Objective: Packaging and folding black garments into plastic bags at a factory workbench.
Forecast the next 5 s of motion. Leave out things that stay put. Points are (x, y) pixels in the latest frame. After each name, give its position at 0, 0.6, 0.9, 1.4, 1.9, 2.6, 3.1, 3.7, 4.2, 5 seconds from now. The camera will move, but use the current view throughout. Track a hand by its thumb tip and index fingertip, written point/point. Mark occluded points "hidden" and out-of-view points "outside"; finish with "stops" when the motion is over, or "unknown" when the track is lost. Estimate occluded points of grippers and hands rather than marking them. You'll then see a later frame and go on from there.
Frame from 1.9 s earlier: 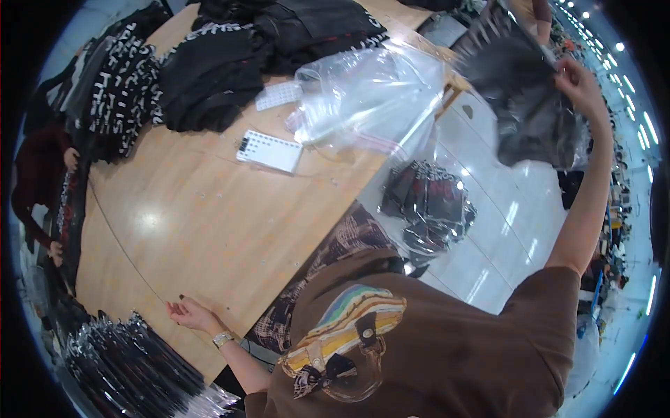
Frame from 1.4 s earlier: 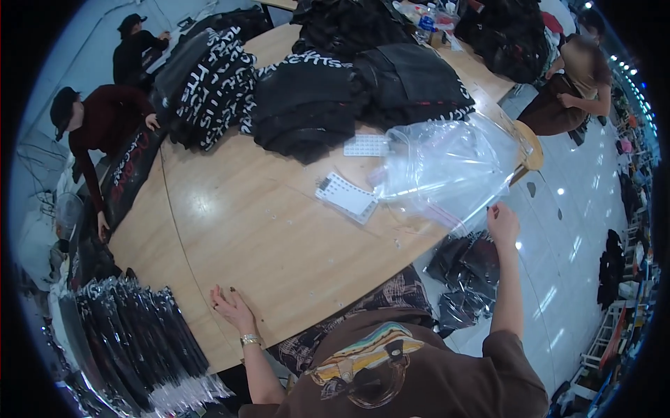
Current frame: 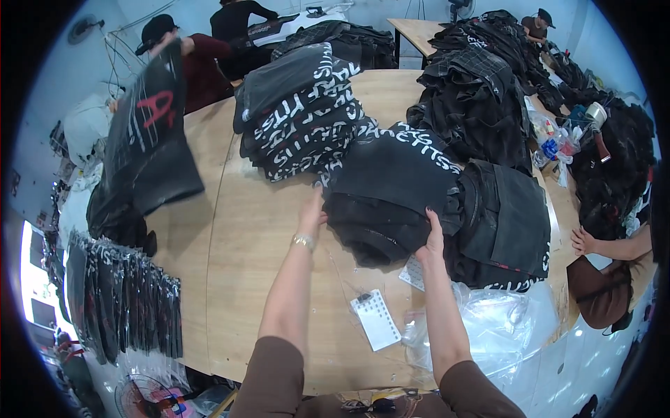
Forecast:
stack of folded black shirts: (389, 193) (386, 202) (434, 168) (514, 220) (513, 226) stops
tall stack of folded black shirts: (296, 113) (296, 113) (296, 113) (296, 113) (296, 113) (306, 112) (317, 129) (383, 183) stops
left hand: (318, 192)/(319, 205) (306, 199)/(324, 196) (316, 146)/(335, 141) (490, 197)/(486, 197) (454, 218)/(427, 203) (275, 270)/(262, 265) (235, 178)/(236, 184) (336, 246)/(333, 238) (250, 326)/(239, 316) (241, 334)/(220, 322)
right hand: (427, 209)/(419, 210) (406, 212)/(411, 203) (480, 179)/(484, 164) (550, 262)/(545, 254) (551, 272)/(565, 276) (330, 176)/(327, 181) (370, 194)/(368, 202) (457, 238)/(454, 231) (321, 372)/(310, 354) (331, 372)/(319, 353)

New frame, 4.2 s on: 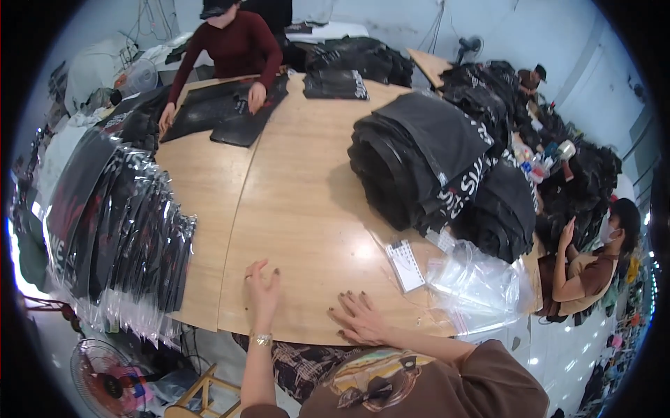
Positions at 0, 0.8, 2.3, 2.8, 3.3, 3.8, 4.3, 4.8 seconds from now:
left hand: (279, 273)/(266, 263) (259, 286)/(236, 271) (246, 288)/(227, 269) (449, 313)/(457, 309) (353, 310)/(355, 302) (327, 263)/(326, 257) (373, 127)/(358, 132) (367, 138)/(354, 141)
right hand: (346, 327)/(337, 306) (352, 329)/(341, 308) (351, 322)/(352, 305) (495, 336)/(495, 337) (522, 300)/(527, 297) (442, 171)/(437, 176) (448, 189)/(445, 183) (441, 203)/(441, 195)

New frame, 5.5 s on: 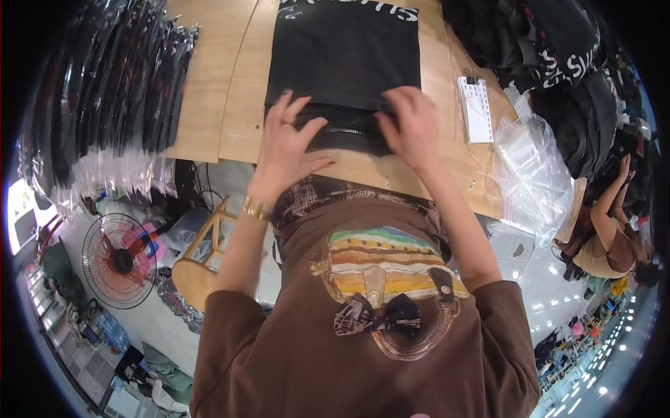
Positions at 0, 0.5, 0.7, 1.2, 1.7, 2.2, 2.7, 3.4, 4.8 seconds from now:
folded black shirt with white lettering: (343, 73) (346, 55) (347, 52) (343, 50) (353, 47) (354, 72) (354, 75) (375, 75) (344, 77)
clear plastic bag: hidden hidden hidden hidden hidden hidden (514, 176) (528, 186) (546, 78)
left hand: (316, 136)/(304, 108) (313, 63)/(313, 59) (325, 72)/(318, 66) (326, 70)/(317, 72) (306, 96)/(310, 76) (337, 96)/(344, 57) (338, 76)/(332, 52) (336, 80)/(329, 59) (322, 97)/(294, 66)
right hand: (382, 118)/(393, 95) (366, 70)/(366, 63) (363, 63)/(366, 57) (347, 71)/(357, 52) (360, 97)/(354, 79) (465, 170)/(478, 164) (527, 229)/(525, 230) (550, 230)/(550, 228) (536, 40)/(513, 14)

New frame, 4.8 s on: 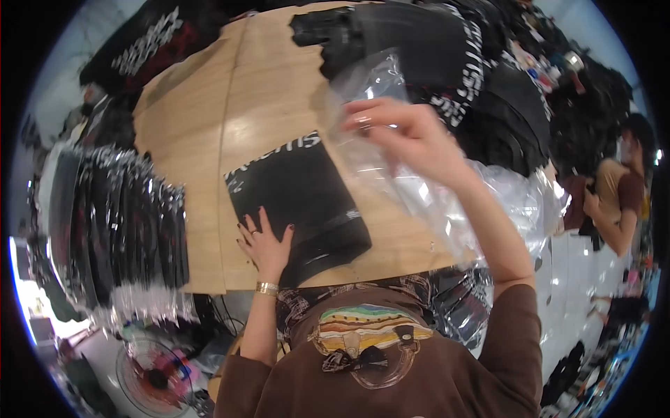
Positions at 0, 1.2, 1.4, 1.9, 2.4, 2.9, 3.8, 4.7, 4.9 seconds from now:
clear plastic bag: (398, 152) (282, 193) (281, 193) (283, 191) (280, 177) (293, 167) (280, 168) (283, 171) (286, 174)
left hand: (287, 227)/(259, 209) (276, 218)/(247, 202) (316, 223)/(306, 207) (324, 225)/(306, 198) (297, 192)/(295, 187) (313, 194)/(314, 192) (269, 202)/(257, 190) (253, 227)/(243, 210) (257, 235)/(245, 217)
right hand: (376, 129)/(351, 123) (340, 187)/(345, 192) (337, 182)/(343, 189) (332, 174)/(342, 186) (325, 178)/(341, 170) (346, 178)/(345, 157) (355, 186)/(356, 163) (349, 202)/(351, 183) (350, 212)/(354, 188)

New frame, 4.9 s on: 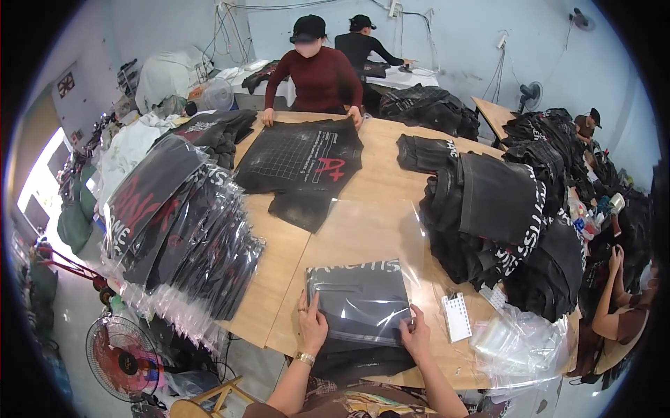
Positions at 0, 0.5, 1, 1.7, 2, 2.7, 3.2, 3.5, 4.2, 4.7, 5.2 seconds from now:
clear plastic bag: (364, 274) (366, 272) (373, 246) (372, 220) (375, 223) (365, 236) (363, 229) (362, 227) (360, 232) (367, 237) (358, 261)
left hand: (316, 312)/(314, 293) (322, 306)/(325, 293) (337, 276)/(332, 260) (340, 249)/(329, 221) (339, 253)/(336, 223) (320, 259)/(324, 242) (319, 258)/(323, 240) (319, 261)/(324, 241) (313, 270)/(299, 252) (313, 272)/(310, 275) (304, 279)/(306, 283)
right hand: (402, 323)/(413, 305) (411, 318)/(418, 311) (414, 287)/(415, 291) (405, 256)/(408, 258) (407, 267)/(413, 269) (405, 284)/(408, 286) (332, 274)/(332, 270) (344, 264)/(345, 260) (333, 279)/(334, 265) (401, 272)/(401, 273) (404, 278)/(402, 278)

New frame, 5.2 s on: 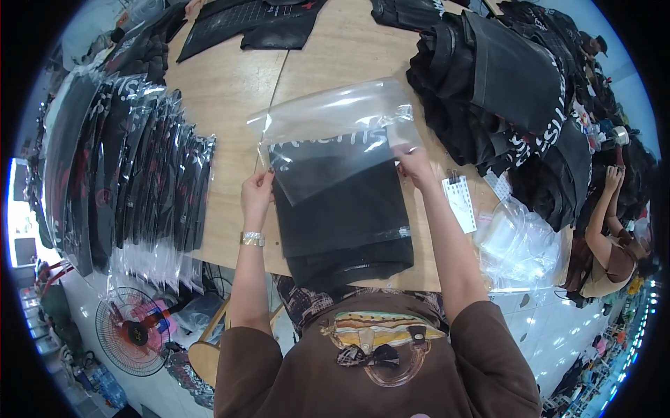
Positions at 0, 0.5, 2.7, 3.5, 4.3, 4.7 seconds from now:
folded black shirt with white lettering: (343, 207) (347, 218) (346, 144) (345, 150) stops
clear plastic bag: (335, 136) (339, 164) (350, 158) stops
left hand: (272, 170)/(275, 174) (281, 211)/(285, 211) (290, 231)/(292, 236) (297, 244)/(302, 249) (295, 244)/(300, 251) (295, 239)/(301, 245)
right hand: (394, 154)/(391, 153) (415, 185)/(414, 186) (423, 202)/(423, 201) (306, 250)/(305, 243) (300, 255)/(304, 246) (307, 250)/(306, 242)

